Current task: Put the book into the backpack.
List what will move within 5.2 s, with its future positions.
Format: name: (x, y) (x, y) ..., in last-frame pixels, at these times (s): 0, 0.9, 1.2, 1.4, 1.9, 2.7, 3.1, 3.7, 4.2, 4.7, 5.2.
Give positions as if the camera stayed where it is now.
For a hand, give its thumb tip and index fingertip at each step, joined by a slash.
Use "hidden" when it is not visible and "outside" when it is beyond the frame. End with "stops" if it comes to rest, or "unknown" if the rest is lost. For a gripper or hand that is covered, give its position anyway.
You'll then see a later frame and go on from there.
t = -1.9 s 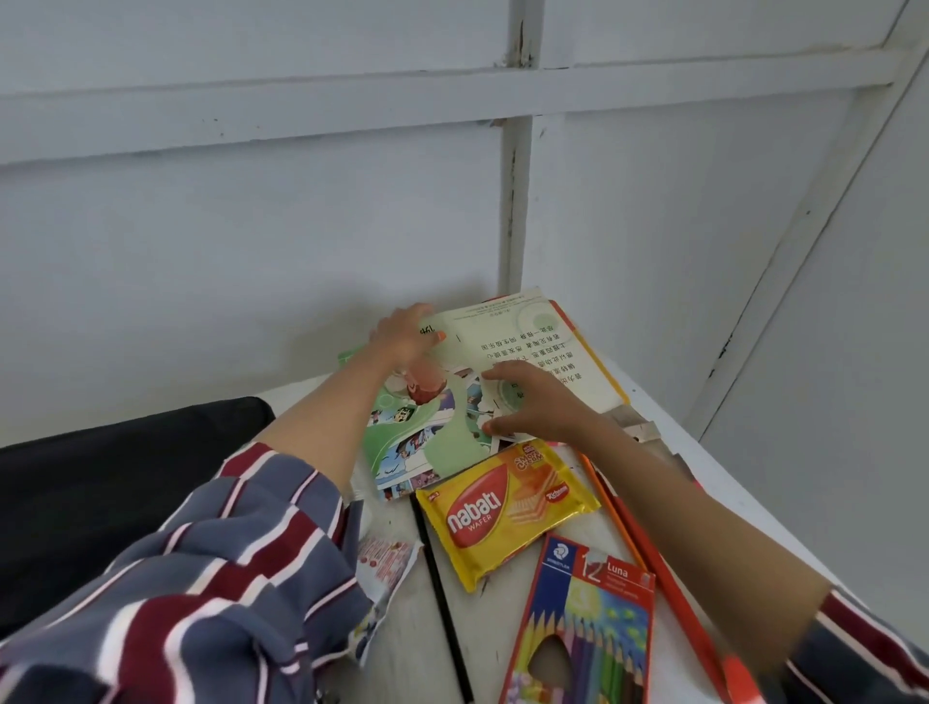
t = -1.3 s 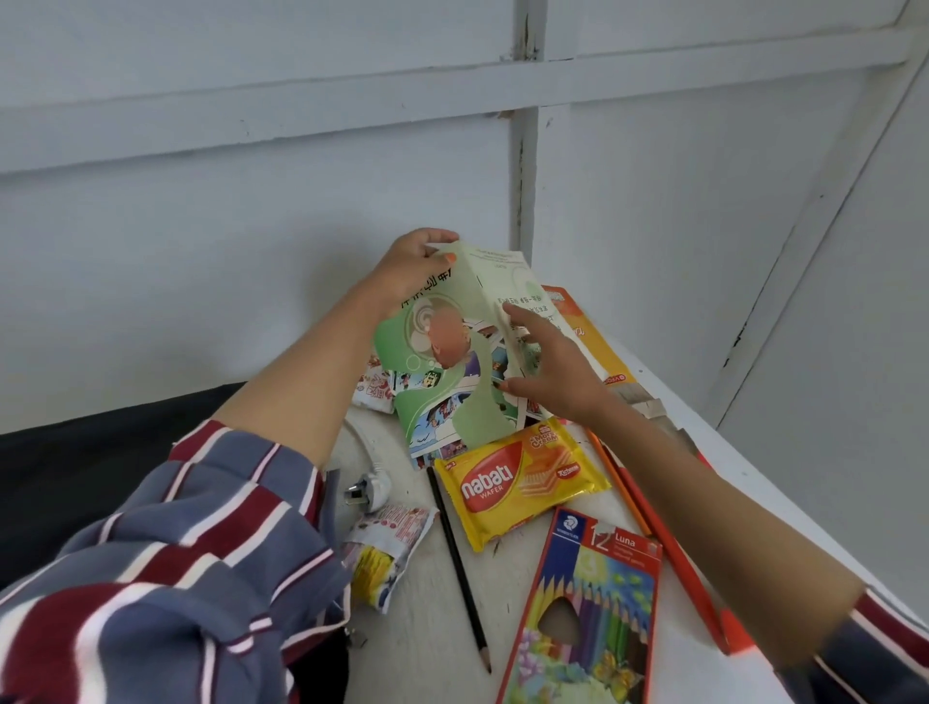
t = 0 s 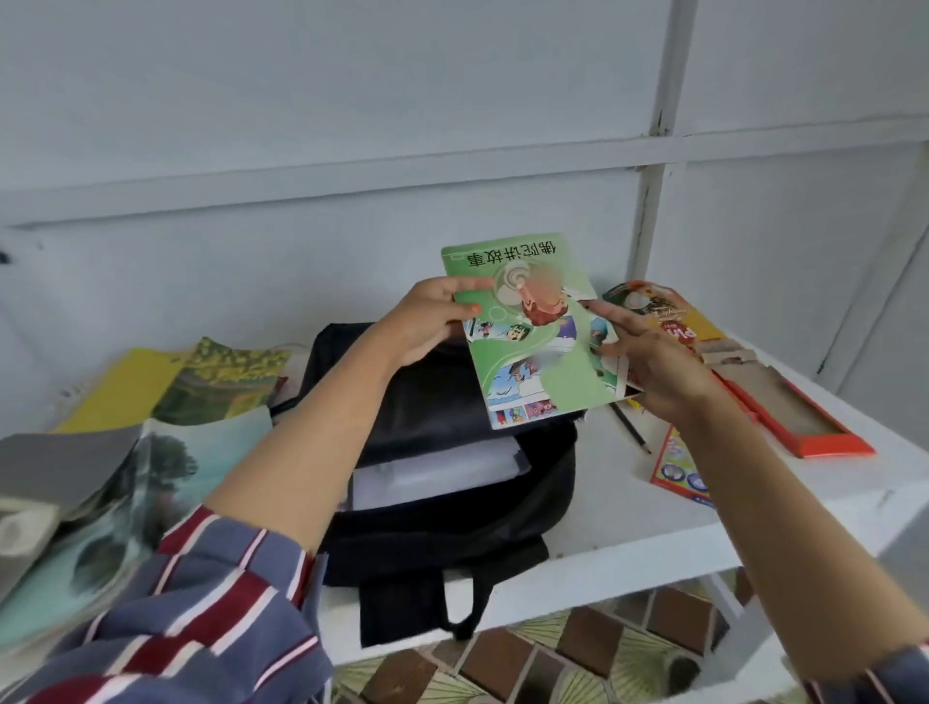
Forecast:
green cartoon book: (534, 331) (606, 550) (568, 557) (541, 537) (575, 546) (487, 432) (471, 420) (462, 414) hidden hidden hidden
gray notebook: (51, 479) (51, 479) (51, 479) (51, 479) (51, 479) (51, 479) (51, 479) (51, 479) (51, 479) (51, 479) outside
black backpack: (436, 464) (436, 464) (429, 453) (429, 447) (426, 446) (435, 445) (442, 449) (452, 442) (445, 415) stops
left hand: (479, 314)/(494, 286) (409, 455)/(453, 431) (391, 398)/(440, 377) (398, 393)/(441, 396) (405, 444)/(439, 417) (424, 395)/(435, 361) (421, 394)/(433, 358) (421, 423)/(436, 394) (260, 398)/(268, 385) outside outside
right hand: (597, 355)/(578, 305) (715, 573)/(628, 484) (655, 553)/(584, 489) (633, 535)/(565, 475) (652, 528)/(585, 478) (527, 437)/(533, 400) (483, 475)/(473, 442) (480, 429)/(471, 403) (323, 489)/(310, 468) (31, 540)/(44, 509) (41, 528)/(69, 499)

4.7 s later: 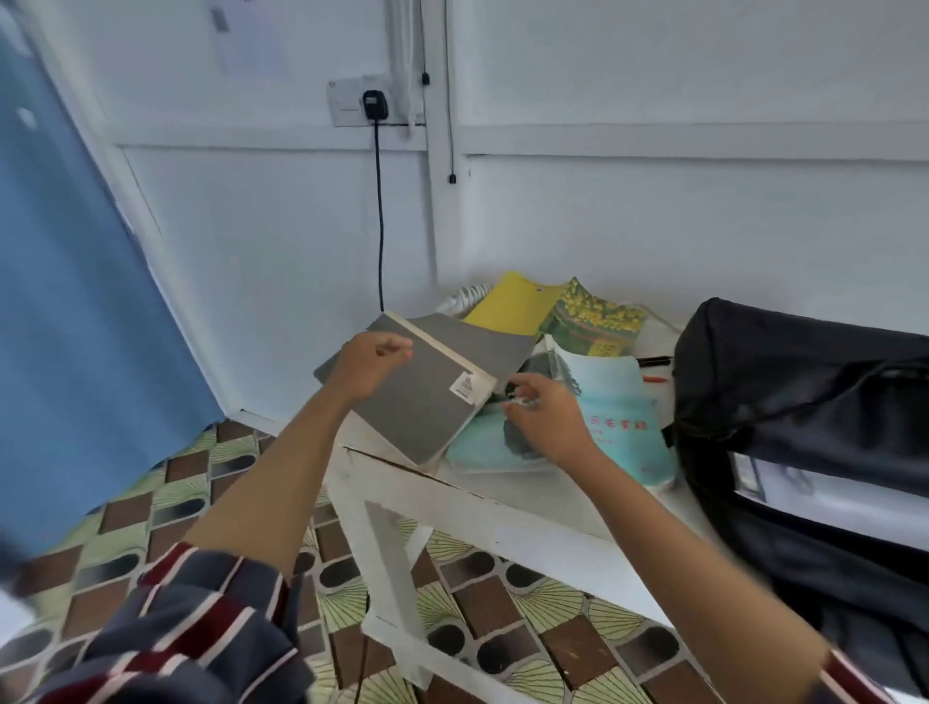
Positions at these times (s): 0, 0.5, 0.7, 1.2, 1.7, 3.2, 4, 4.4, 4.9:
gray notebook: (428, 377) (417, 380) (420, 378) (413, 368) (398, 331) outside outside outside outside
black backpack: (813, 450) (813, 450) (813, 450) (813, 450) (813, 450) (813, 450) (783, 453) (770, 447) (788, 465)
left hand: (410, 352)/(411, 345) (385, 333)/(392, 307) (386, 323)/(389, 297) (365, 304)/(369, 282) (337, 267)/(338, 243) (906, 560)/(920, 492) (847, 378)/(873, 362) (819, 477)/outside (912, 448)/(916, 411)
right hand: (508, 400)/(509, 380) (482, 391)/(493, 377) (483, 388)/(487, 370) (478, 366)/(485, 345) (473, 333)/(468, 317) outside outside outside outside

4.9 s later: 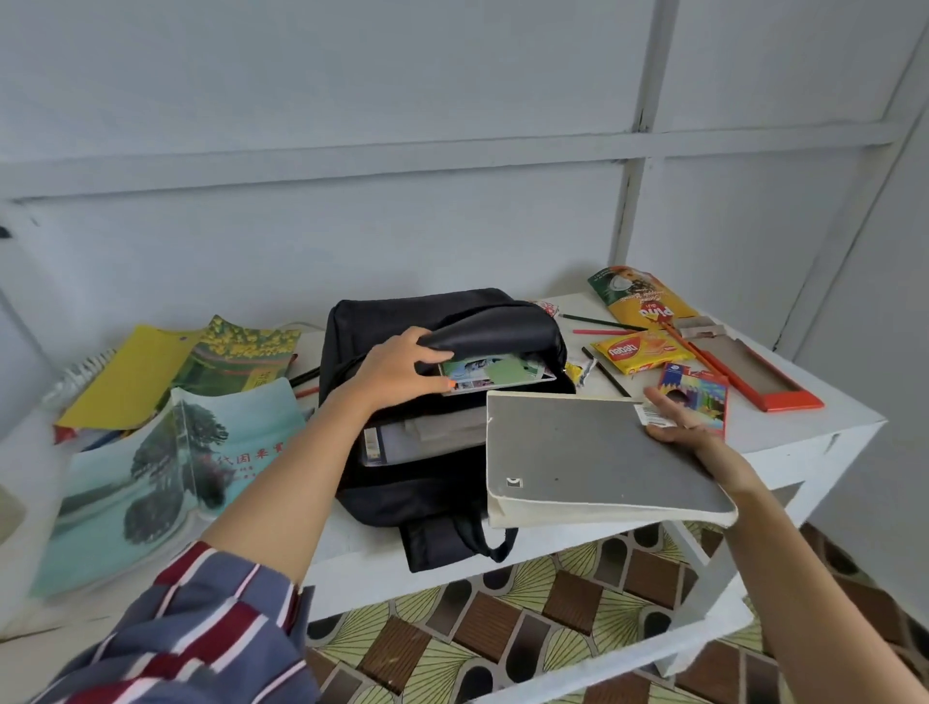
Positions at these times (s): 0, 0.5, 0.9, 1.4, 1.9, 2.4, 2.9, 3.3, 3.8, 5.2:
gray notebook: (592, 457) (510, 388) (493, 385) (482, 372) (477, 369) (467, 374) hidden hidden hidden hidden
teal book with tree cover: (174, 472) (174, 472) (174, 472) (174, 472) (174, 472) (174, 472) (174, 472) (174, 472) (176, 474) (220, 399)
black backpack: (443, 414) (445, 411) (449, 412) (447, 413) (447, 413) (448, 412) (445, 407) (402, 422) stops
left hand: (452, 380)/(454, 352) (464, 344)/(454, 319) (457, 346)/(451, 314) (457, 343)/(452, 314) (452, 352)/(452, 323) (445, 384)/(454, 354) (398, 385)/(407, 375) (187, 412)/(194, 399) (170, 404)/(175, 377) (203, 343)/(212, 309)
right hand: (645, 423)/(639, 383) (561, 395)/(589, 378) (528, 414)/(553, 373) (485, 405)/(477, 381) (479, 390)/(476, 364) (483, 390)/(481, 359) (437, 438)/(438, 410) (250, 494)/(255, 451) (154, 500)/(191, 441) (345, 358)/(309, 367)

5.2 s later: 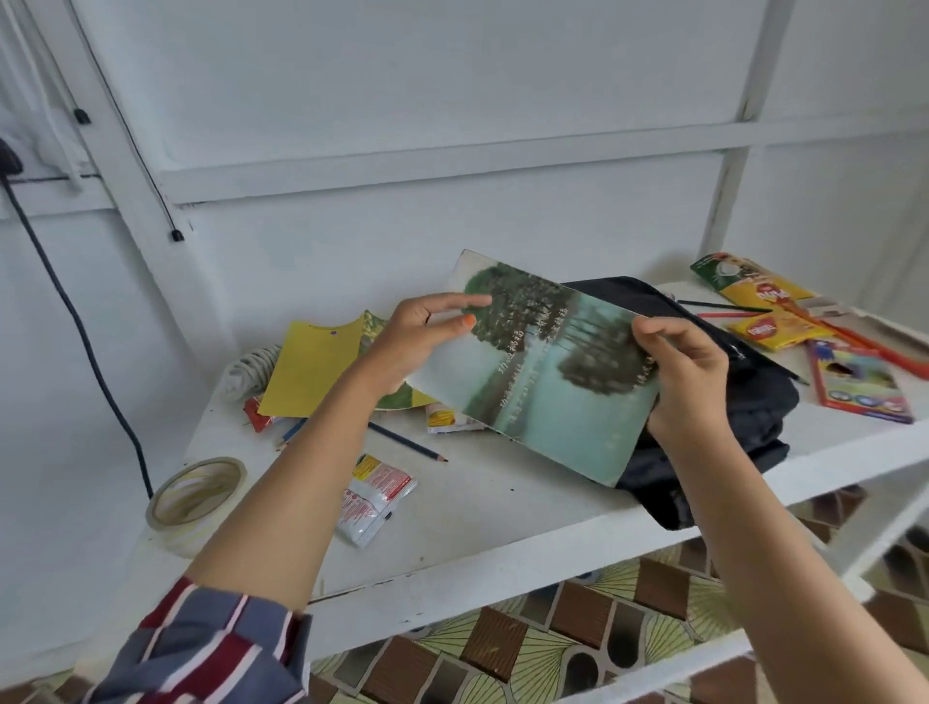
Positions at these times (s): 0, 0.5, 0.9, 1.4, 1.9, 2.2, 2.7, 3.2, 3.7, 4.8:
teal book with tree cover: (540, 366) (732, 385) (912, 349) (835, 384) (815, 380) (790, 390) (724, 352) (695, 347) (663, 337) hidden
black backpack: (718, 392) (718, 392) (718, 392) (670, 384) (666, 382) (678, 378) (686, 375) (685, 374) (683, 374) (671, 380)
left hand: (477, 320)/(490, 288) (640, 343)/(640, 314) (691, 438)/(712, 365) (636, 387)/(636, 385) (633, 379)/(645, 363) (650, 320)/(650, 310) (655, 294)/(651, 292) (652, 292)/(649, 289) (652, 294)/(653, 291) (653, 387)/(649, 385)
right hand: (631, 327)/(638, 331) (778, 392)/(770, 346) outside (884, 394)/(873, 348) (864, 386)/(856, 344) (832, 397)/(823, 356) (737, 361)/(751, 348) (702, 390)/(691, 358) (662, 363)/(662, 344) (710, 378)/(704, 360)

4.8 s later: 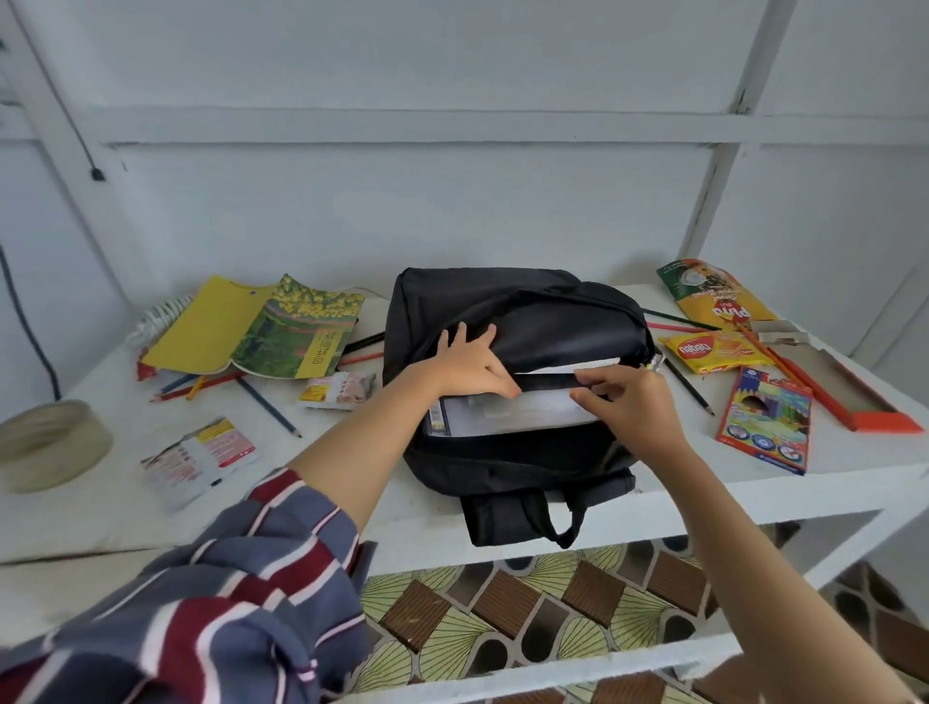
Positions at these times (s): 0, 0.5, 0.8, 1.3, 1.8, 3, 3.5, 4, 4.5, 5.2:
yellow flower-cover book: (258, 328) (258, 328) (258, 328) (255, 326) (271, 333) (270, 256) (393, 255) (591, 362) (654, 366) (637, 458)
black backpack: (523, 389) (510, 398) (510, 398) (510, 398) (510, 398) (510, 398) (510, 398) (510, 398) (497, 389) (509, 379)
left hand: (519, 393)/(523, 390) (419, 317)/(433, 305) (274, 331)/(274, 310) (252, 344)/(239, 310) (257, 348)/(247, 302) (197, 254)/(149, 194) (331, 272)/(324, 219) (532, 408)/(532, 398) (484, 378)/(525, 368) (496, 405)/(517, 381)
right hand: (572, 392)/(575, 372) (483, 350)/(479, 326) (327, 310)/(318, 288) (291, 305)/(268, 287) (307, 293)/(271, 276) (320, 192)/(310, 174) (456, 243)/(435, 219) (647, 363)/(640, 322) (727, 389)/(728, 342) (703, 454)/(676, 406)

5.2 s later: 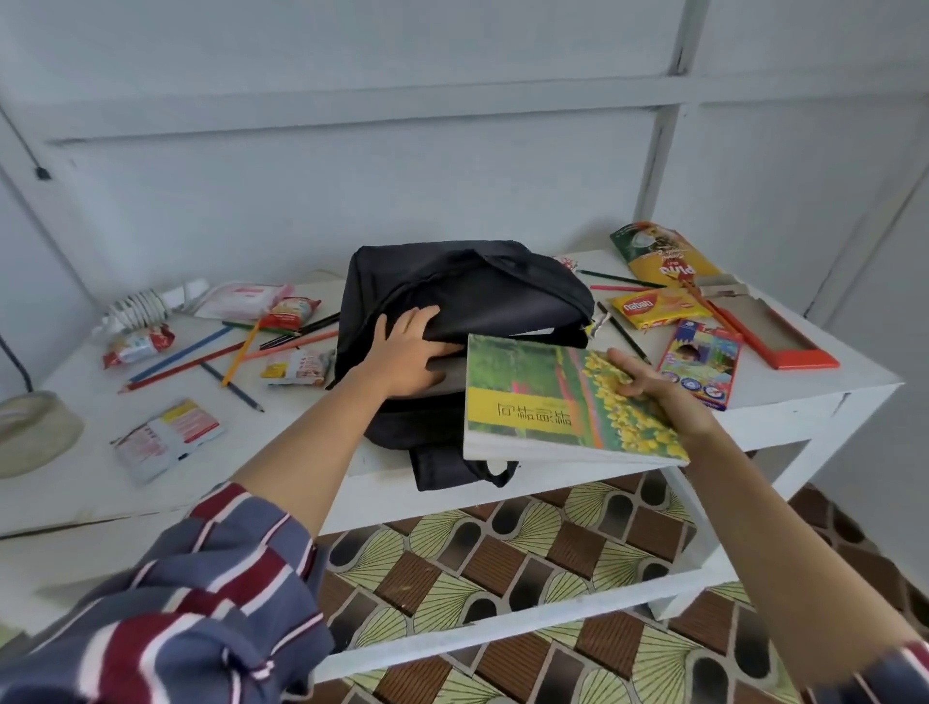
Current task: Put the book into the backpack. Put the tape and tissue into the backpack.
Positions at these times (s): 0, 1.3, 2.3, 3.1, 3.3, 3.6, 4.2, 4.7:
yellow flower-cover book: (566, 404) (496, 317) (480, 305) hidden hidden hidden hidden hidden
black backpack: (462, 345) (475, 364) (487, 372) (490, 363) (489, 355) (500, 337) stops
left hand: (441, 367)/(462, 344) (450, 283)/(456, 249) (447, 287)/(456, 254) (442, 345)/(460, 326) (443, 357)/(460, 333) (383, 329)/(398, 320) (47, 451)/(6, 418) (20, 469)/(11, 423)
right hand: (620, 393)/(600, 353) (507, 354)/(504, 329) (493, 315)/(497, 305) (490, 354)/(505, 311) (488, 376)/(491, 343) (390, 380)/(376, 352) (57, 462)/(60, 407) (22, 456)/(34, 408)

